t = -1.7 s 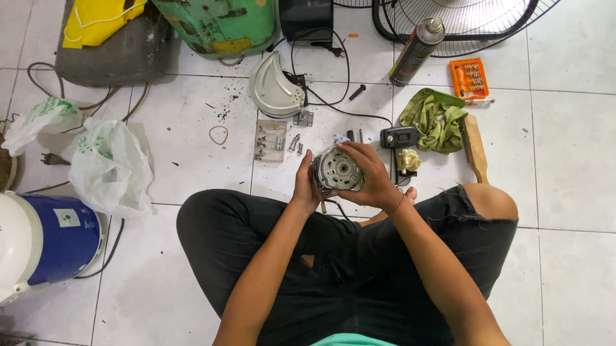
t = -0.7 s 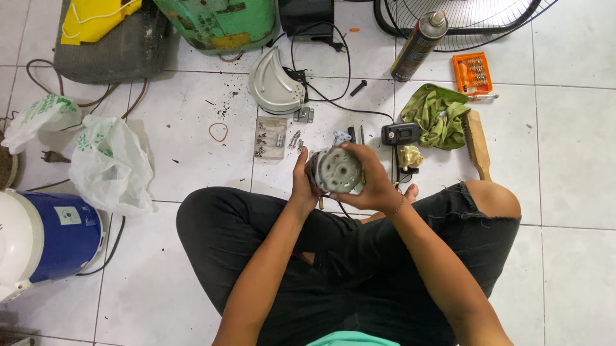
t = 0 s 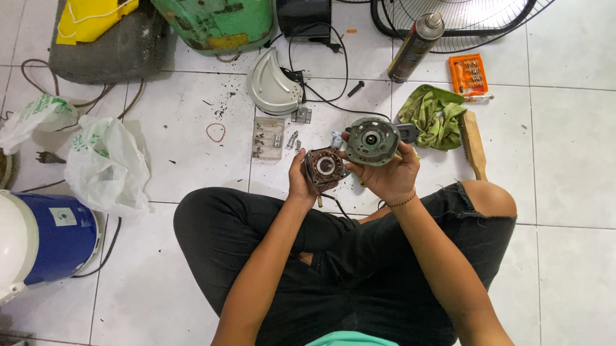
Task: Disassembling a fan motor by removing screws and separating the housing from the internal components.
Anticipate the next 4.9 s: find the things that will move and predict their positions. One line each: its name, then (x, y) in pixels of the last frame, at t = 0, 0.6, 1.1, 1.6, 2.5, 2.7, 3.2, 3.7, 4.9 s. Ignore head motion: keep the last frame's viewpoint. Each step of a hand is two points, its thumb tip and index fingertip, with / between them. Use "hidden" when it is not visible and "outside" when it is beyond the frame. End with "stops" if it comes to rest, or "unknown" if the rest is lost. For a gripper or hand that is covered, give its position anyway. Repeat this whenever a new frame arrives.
silver perforated motor end cover: (372, 141) (371, 143) (388, 134) (382, 134) (337, 152) (327, 154) (328, 159) (316, 172) hidden
motor body with copper windings and shaft: (324, 167) (325, 167) (304, 162) (296, 161) stops
green cloth rag: (432, 116) (432, 116) (432, 116) (432, 116) (432, 116) (432, 116) (424, 111) (439, 102) (326, 167)
left hand: (301, 148)/(323, 152) (305, 147)/(324, 152) (318, 163)/(299, 162) (310, 168)/(289, 163) (321, 140)/(330, 142) (317, 145)/(314, 154) (312, 146)/(319, 143) (298, 150)/(323, 147) (310, 149)/(332, 145)
right hand: (406, 139)/(365, 127) (403, 139)/(367, 131) (425, 128)/(382, 118) (419, 127)/(376, 117) (361, 147)/(341, 138) (347, 151)/(333, 139) (425, 135)/(426, 126) (445, 94)/(470, 84) (495, 133)/(487, 114)

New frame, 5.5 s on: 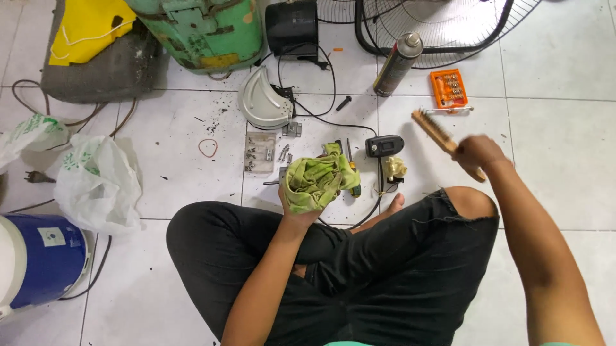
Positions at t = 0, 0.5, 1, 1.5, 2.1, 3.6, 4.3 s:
green cloth rag: (319, 181) (315, 180) (322, 188) (331, 184) (342, 183) (339, 183) (329, 196)
wooden-handled wire brush: (447, 143) (408, 125) stops
left hand: (300, 165)/(319, 160) (301, 165)/(318, 161) (306, 164)/(317, 153) (309, 166)/(324, 150) (307, 169)/(325, 147) (313, 174)/(320, 156) (310, 171)/(315, 158)
right hand: (454, 158)/(459, 158) (421, 129)/(429, 125) (325, 193)/(316, 169) (327, 191)/(323, 169) (344, 172)/(349, 159) (334, 173)/(335, 161) (317, 193)/(321, 177)

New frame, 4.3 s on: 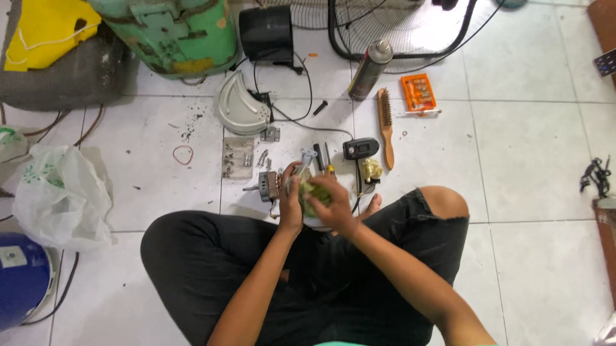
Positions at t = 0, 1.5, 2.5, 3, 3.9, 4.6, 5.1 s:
green cloth rag: (315, 196) (327, 186) (313, 199) (314, 201) (319, 187) (323, 196) (310, 198)
left hand: (295, 173)/(299, 160) (294, 182)/(305, 168) (277, 168)/(301, 159) (277, 167)/(297, 159) (294, 173)/(307, 174) (285, 164)/(301, 171) (276, 161)/(290, 167)
right hand: (303, 194)/(306, 179) (330, 168)/(323, 161) (301, 199)/(299, 192) (302, 201)/(301, 193) (309, 189)/(310, 168) (299, 212)/(294, 198) (305, 196)/(301, 189)

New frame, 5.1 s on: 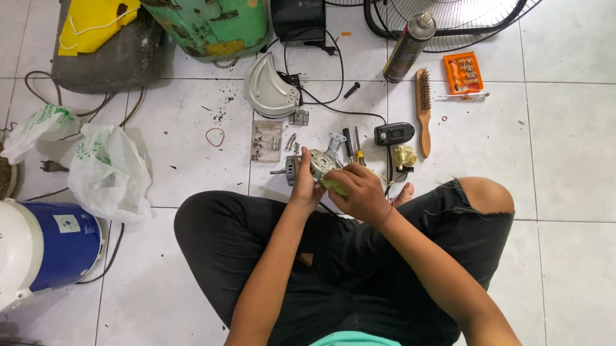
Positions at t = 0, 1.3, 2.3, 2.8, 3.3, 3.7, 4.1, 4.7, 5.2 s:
silver perforated motor end cover: (322, 165) (315, 167) (315, 167) (316, 169) (319, 170) (320, 174) (321, 173) (330, 177) (332, 172)
green cloth rag: (335, 185) (344, 181) (342, 183) (342, 181) (346, 179) (341, 185) (344, 181) (350, 177) (349, 179)
left hand: (302, 146)/(317, 153) (297, 152)/(315, 146) (313, 163)/(311, 143) (314, 162)/(314, 148) (317, 164)/(312, 150) (305, 154)/(318, 147) (304, 153)/(323, 150) (325, 158)/(338, 167) (326, 162)/(339, 172)
right hand: (330, 182)/(326, 176) (334, 177)/(333, 167) (333, 179)/(335, 168) (330, 182)/(331, 170) (335, 178)/(333, 168) (330, 185)/(329, 173) (330, 181)/(329, 172) (338, 175)/(337, 163) (345, 167)/(343, 154)

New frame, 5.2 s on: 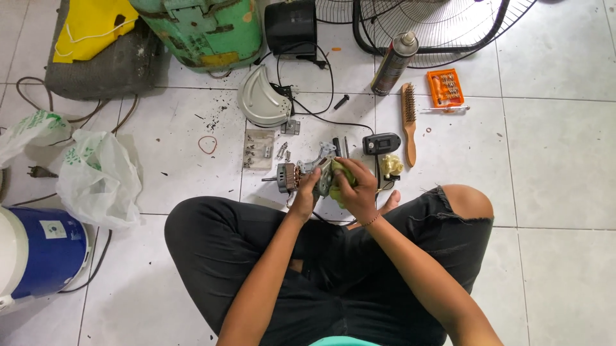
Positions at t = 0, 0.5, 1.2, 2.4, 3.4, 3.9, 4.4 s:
green cloth rag: (342, 183) (346, 184) (348, 189) (349, 187) (343, 180) (334, 192) (333, 193)
left hand: (319, 167)/(332, 177) (328, 171)/(330, 156) (335, 183)/(333, 165) (324, 180)/(331, 168) (322, 169)/(331, 166) (317, 168)/(324, 163) (312, 165)/(324, 161)
right hand: (337, 171)/(335, 159) (340, 167)/(338, 158) (341, 166)/(340, 159) (341, 177)/(334, 166) (338, 174)/(332, 164) (324, 185)/(318, 173) (320, 187)/(320, 176)

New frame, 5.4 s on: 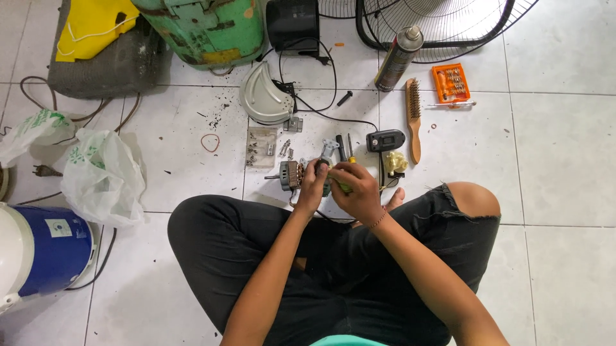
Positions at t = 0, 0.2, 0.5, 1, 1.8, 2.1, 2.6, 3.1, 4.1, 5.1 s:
silver perforated motor end cover: (323, 175) (323, 170) (319, 170) (317, 176) (305, 171) (296, 167) (313, 168) (306, 168) (321, 177) (311, 162)
green cloth rag: (340, 185) (345, 177) (337, 194) (339, 186) (352, 193) (357, 193) (338, 189) (329, 196) (346, 188) (330, 204)
left hand: (324, 163)/(319, 158) (338, 172)/(326, 155) (333, 171)/(319, 157) (326, 165)/(315, 160) (281, 150)/(311, 162) (269, 149)/(300, 151) (290, 158)/(303, 153) (302, 162)/(299, 158) (341, 179)/(333, 164) (318, 164)/(307, 145)
right hand: (332, 178)/(328, 172) (336, 172)/(335, 162) (336, 176)/(329, 167) (330, 178)/(332, 163) (310, 193)/(305, 191) (319, 190)/(315, 192) (334, 171)/(336, 162) (327, 178)/(330, 174) (344, 163)/(338, 159) (327, 183)/(323, 185)

